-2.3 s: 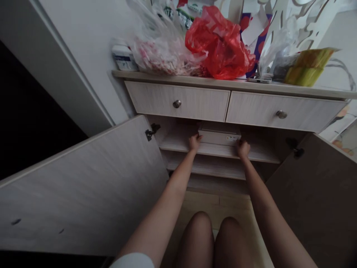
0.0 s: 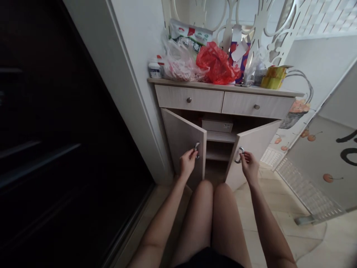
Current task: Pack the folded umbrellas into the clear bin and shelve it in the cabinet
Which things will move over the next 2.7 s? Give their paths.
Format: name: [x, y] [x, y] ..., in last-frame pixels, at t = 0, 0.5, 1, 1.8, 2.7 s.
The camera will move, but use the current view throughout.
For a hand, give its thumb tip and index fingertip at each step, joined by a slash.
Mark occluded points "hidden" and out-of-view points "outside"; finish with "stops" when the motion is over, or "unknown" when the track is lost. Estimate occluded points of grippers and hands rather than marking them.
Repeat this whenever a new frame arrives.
left cabinet door: [187, 149] [191, 143] stops
right cabinet door: [251, 153] [244, 147] [244, 143] [246, 144] [245, 147]
left hand: [197, 151]/[196, 150] [213, 137]/[212, 139] [214, 133]/[214, 135] [207, 132]/[207, 126] [216, 131]/[215, 129]
right hand: [241, 154]/[242, 154] [223, 133]/[224, 136] [221, 128]/[222, 131] [230, 135]/[232, 128] [220, 131]/[221, 132]

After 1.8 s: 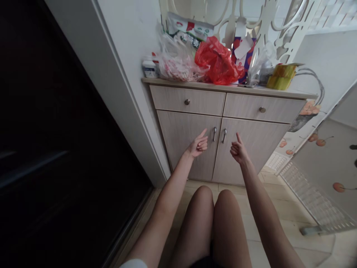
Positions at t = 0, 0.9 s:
left hand: [207, 138]/[207, 130] [217, 135]/[216, 132]
right hand: [232, 141]/[234, 133] [222, 136]/[222, 136]

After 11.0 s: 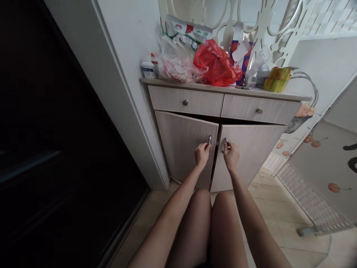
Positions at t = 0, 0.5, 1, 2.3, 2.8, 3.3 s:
right cabinet door: [247, 156] [246, 151] stops
left hand: [210, 145]/[210, 145] [213, 140]/[213, 139] [213, 137]/[213, 137] [205, 140]/[206, 153] [211, 132]/[214, 146] [212, 134]/[213, 143]
right hand: [226, 142]/[225, 143] [222, 135]/[222, 137] [222, 132]/[221, 135] [232, 141]/[231, 153] unknown

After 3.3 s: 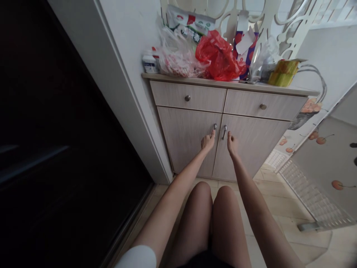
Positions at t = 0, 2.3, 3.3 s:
clear plastic bin: hidden [224, 128] [225, 136]
left hand: [214, 130]/[215, 139] [161, 160]/[153, 152] [208, 142]/[209, 143]

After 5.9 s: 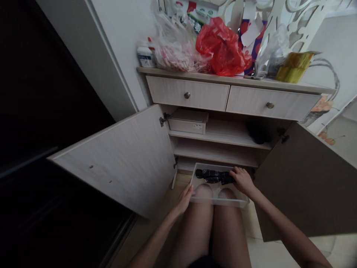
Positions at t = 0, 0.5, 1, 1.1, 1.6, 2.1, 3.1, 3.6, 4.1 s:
navy folded umbrella: hidden [254, 132] [253, 137] [250, 140] [223, 188] [216, 183] stops
blue plaid folded umbrella: hidden hidden hidden [261, 132] [261, 132] [261, 132] [259, 134] [239, 160] hidden
right hand: [235, 182]/[230, 177] [254, 140]/[258, 136] [258, 142]/[261, 141] [257, 146]/[260, 144] [241, 190]/[238, 185] [235, 188]/[231, 182] [257, 140]/[262, 137] [258, 168]/[257, 165] unknown

